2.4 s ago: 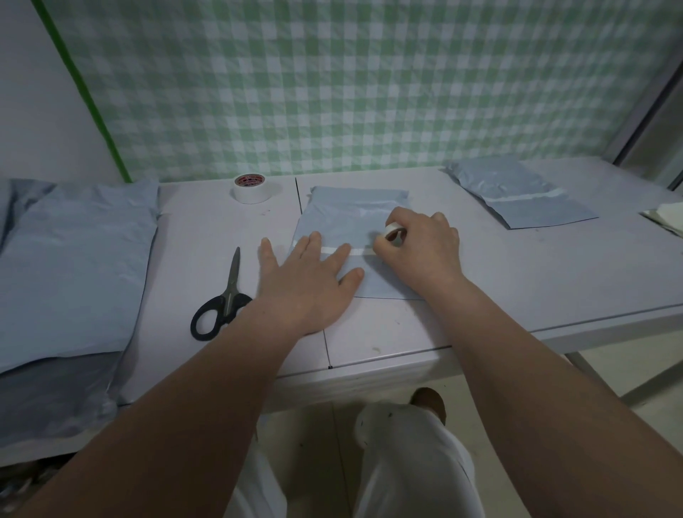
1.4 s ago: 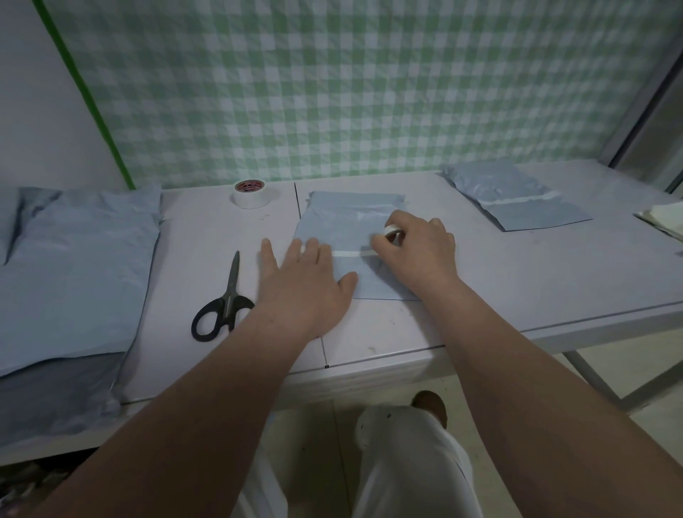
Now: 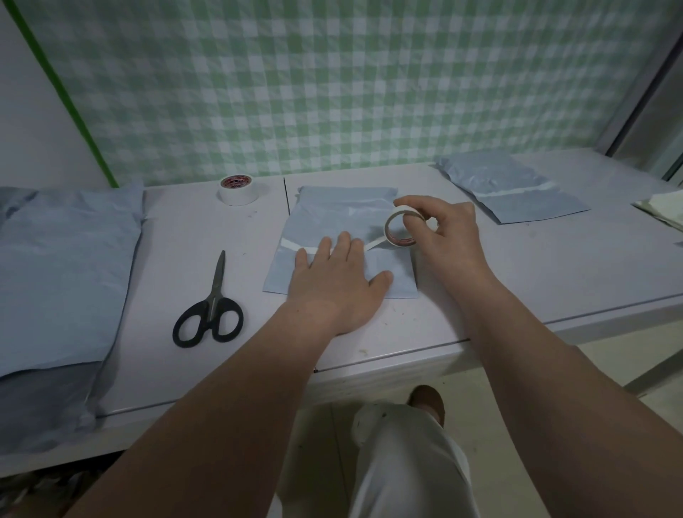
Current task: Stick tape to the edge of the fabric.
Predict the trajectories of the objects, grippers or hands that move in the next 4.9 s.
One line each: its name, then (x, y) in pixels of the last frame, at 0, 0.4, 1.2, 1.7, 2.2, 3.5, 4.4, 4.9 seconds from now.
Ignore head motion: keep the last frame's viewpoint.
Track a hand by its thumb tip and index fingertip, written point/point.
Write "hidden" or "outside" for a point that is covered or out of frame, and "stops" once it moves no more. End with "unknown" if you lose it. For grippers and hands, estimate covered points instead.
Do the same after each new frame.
thin white tape roll: (403, 228) (409, 232) (405, 230) (400, 237) (402, 241) (414, 235) (430, 236) (422, 228)
left hand: (385, 266)/(359, 233) (377, 257)/(368, 230) (382, 259)/(371, 226) (384, 260)/(373, 229) (382, 259)/(371, 229) (401, 262)/(392, 235) (407, 268)/(400, 238) (417, 267)/(408, 237)
right hand: (411, 213)/(395, 199) (413, 215)/(392, 205) (408, 240)/(389, 209) (400, 210)/(384, 218) (395, 218)/(384, 229) (406, 231)/(399, 207) (450, 234)/(426, 200) (405, 223)/(416, 221)

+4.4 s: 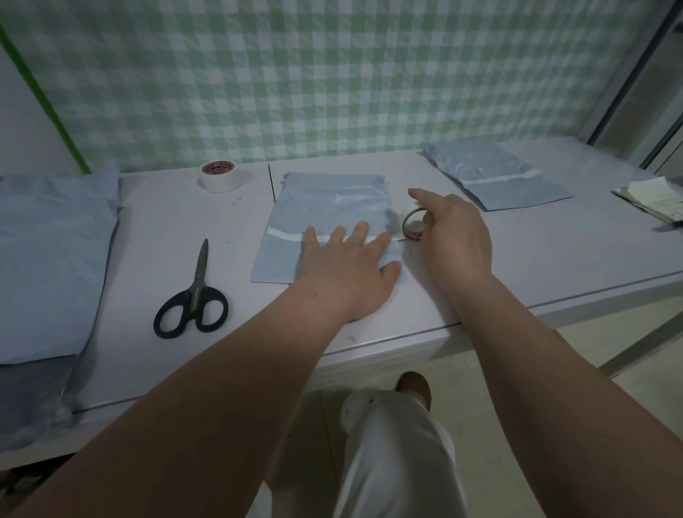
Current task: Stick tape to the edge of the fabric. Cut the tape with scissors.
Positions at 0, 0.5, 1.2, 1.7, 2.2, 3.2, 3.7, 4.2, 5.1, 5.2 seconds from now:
thin white tape roll: (417, 223) (409, 215) (405, 219) (404, 218) (406, 219) (419, 224) (427, 225) (425, 225) (374, 210) (373, 211)
black-handled scissors: (196, 293) (196, 293) (196, 293) (196, 293) (196, 293) (232, 299) (351, 231) (468, 243) (412, 257) (410, 256)
left hand: (395, 255)/(388, 225) (404, 254)/(396, 225) (331, 247)/(307, 218) (342, 250)/(314, 216) (369, 253)/(358, 227) (243, 279)/(228, 277) (357, 196)/(369, 186) (414, 202)/(410, 178) (363, 216)/(361, 215) (363, 217)/(361, 215)
right hand: (437, 221)/(413, 187) (393, 209)/(404, 208) (396, 226)/(408, 212) (397, 226)/(406, 212) (400, 225)/(408, 209) (409, 215)/(417, 203) (362, 247)/(352, 252) (440, 264)/(455, 253) (411, 234)/(406, 266) (410, 234)/(403, 261)

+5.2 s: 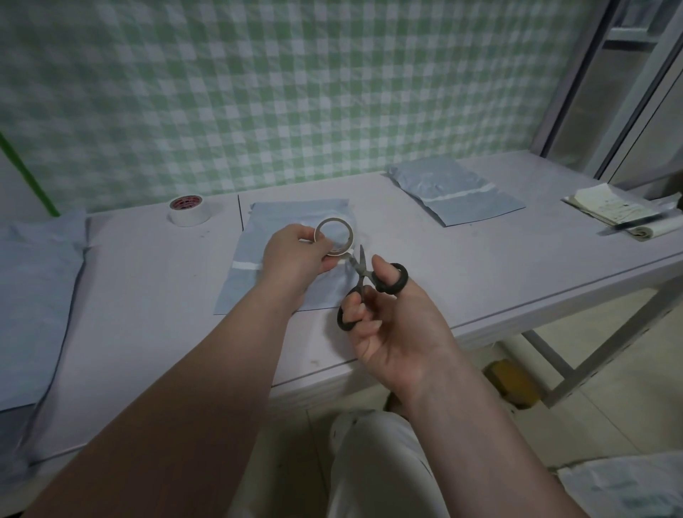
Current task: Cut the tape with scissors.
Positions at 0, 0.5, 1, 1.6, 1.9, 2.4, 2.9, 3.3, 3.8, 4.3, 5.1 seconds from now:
thin white tape roll: (334, 236) (334, 237) (333, 236) (329, 234) (295, 229) (238, 248) (184, 267) stops
black-handled scissors: (365, 278) (358, 276) (357, 278) (368, 279) (407, 264) (380, 284) (399, 276) stops
light blue mailer bag with white tape strip: (281, 232) (281, 232) (281, 232) (281, 232) (281, 232) (281, 232) (277, 255) (302, 221) (434, 138) (481, 163) (491, 217)
left hand: (327, 241)/(324, 239) (327, 244)/(324, 241) (326, 244)/(323, 240) (324, 241)/(321, 239) (298, 229)/(291, 233) (199, 250)/(194, 264) (238, 260)/(248, 240) (274, 229)/(278, 220) (398, 156)/(399, 136) (464, 179)/(447, 156) (449, 213)/(458, 196)
right hand: (363, 257)/(356, 284) (349, 257)/(351, 277) (346, 260)/(351, 281) (353, 264)/(364, 288) (398, 268)/(411, 271) (393, 265)/(394, 258) (351, 245)/(367, 257) (344, 194)/(339, 209) (471, 118)/(441, 135) (508, 147)/(494, 152) (463, 181)/(468, 189)

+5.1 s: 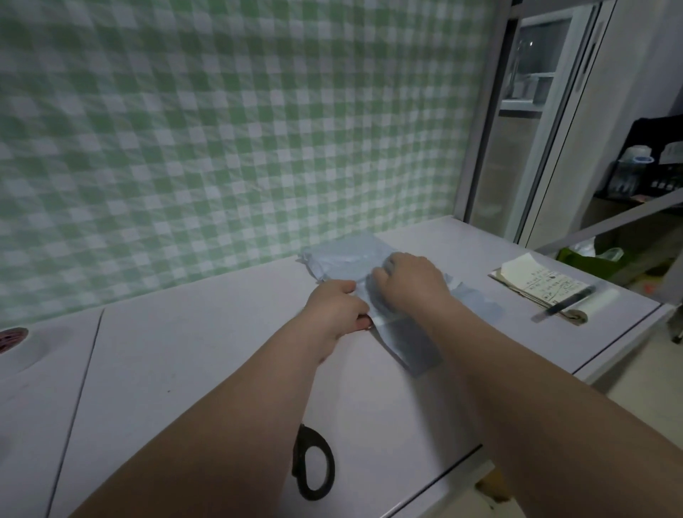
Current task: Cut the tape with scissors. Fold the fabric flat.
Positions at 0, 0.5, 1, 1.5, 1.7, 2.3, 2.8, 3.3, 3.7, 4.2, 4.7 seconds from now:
light blue mailer bag with white tape strip: (411, 320) (410, 299) (391, 312) stops
light blue mailer bag with gray flap: outside outside outside outside outside outside outside outside outside (82, 263) (177, 329)
left hand: (365, 312)/(371, 295) (356, 305)/(359, 291) (227, 323)/(235, 304) outside outside outside outside outside outside outside/(28, 341) (103, 325)/(128, 324)
right hand: (381, 266)/(391, 271) (352, 284)/(402, 259) (297, 280)/(304, 304) outside outside outside unknown

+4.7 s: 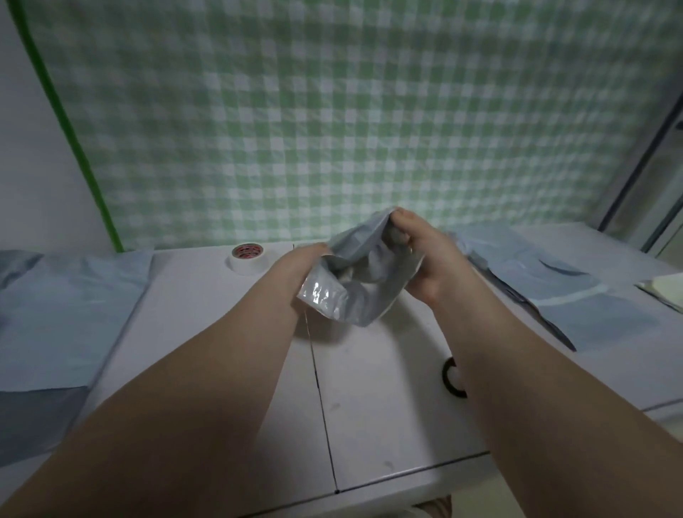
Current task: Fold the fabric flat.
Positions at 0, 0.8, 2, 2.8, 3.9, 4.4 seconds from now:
light blue mailer bag with gray flap: (360, 269) (345, 323) (342, 337) (342, 341) (346, 340) (347, 336)
left hand: (332, 252)/(335, 256) (283, 340)/(311, 310) (330, 338)/(311, 301) (346, 319)/(342, 313) (340, 299)/(346, 276) (344, 314)/(338, 283)
right hand: (385, 214)/(384, 219) (417, 338)/(391, 329) (337, 327)/(345, 305) (367, 321)/(375, 336) (346, 298)/(347, 282) (358, 308)/(369, 296)

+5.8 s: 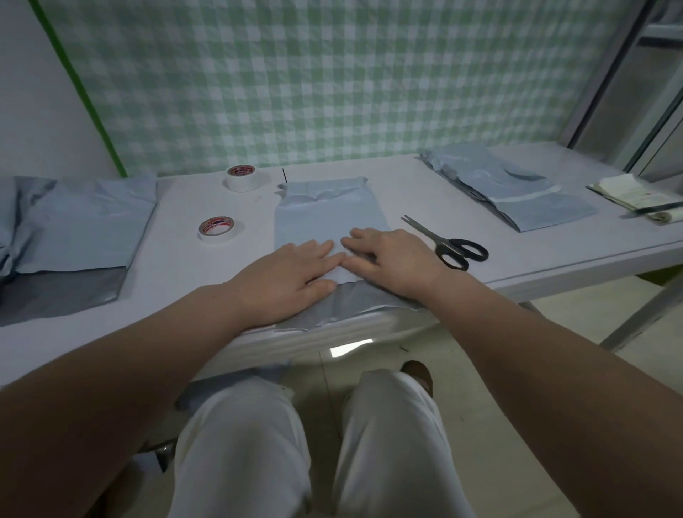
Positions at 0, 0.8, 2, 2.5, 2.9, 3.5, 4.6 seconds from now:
light blue mailer bag with gray flap: (334, 246) (335, 254) (330, 247) (328, 243) (327, 243) (327, 240) (336, 228)
left hand: (337, 280)/(348, 248) (343, 341)/(348, 269) (330, 304)/(336, 289) (338, 289)/(321, 306) (334, 284)/(321, 302) (335, 278)/(312, 301) (309, 243)/(307, 233)
right hand: (341, 256)/(346, 247) (345, 334)/(351, 272) (357, 287)/(350, 283) (350, 293)/(333, 289) (353, 292)/(347, 295) (368, 279)/(360, 284) (390, 232)/(396, 245)

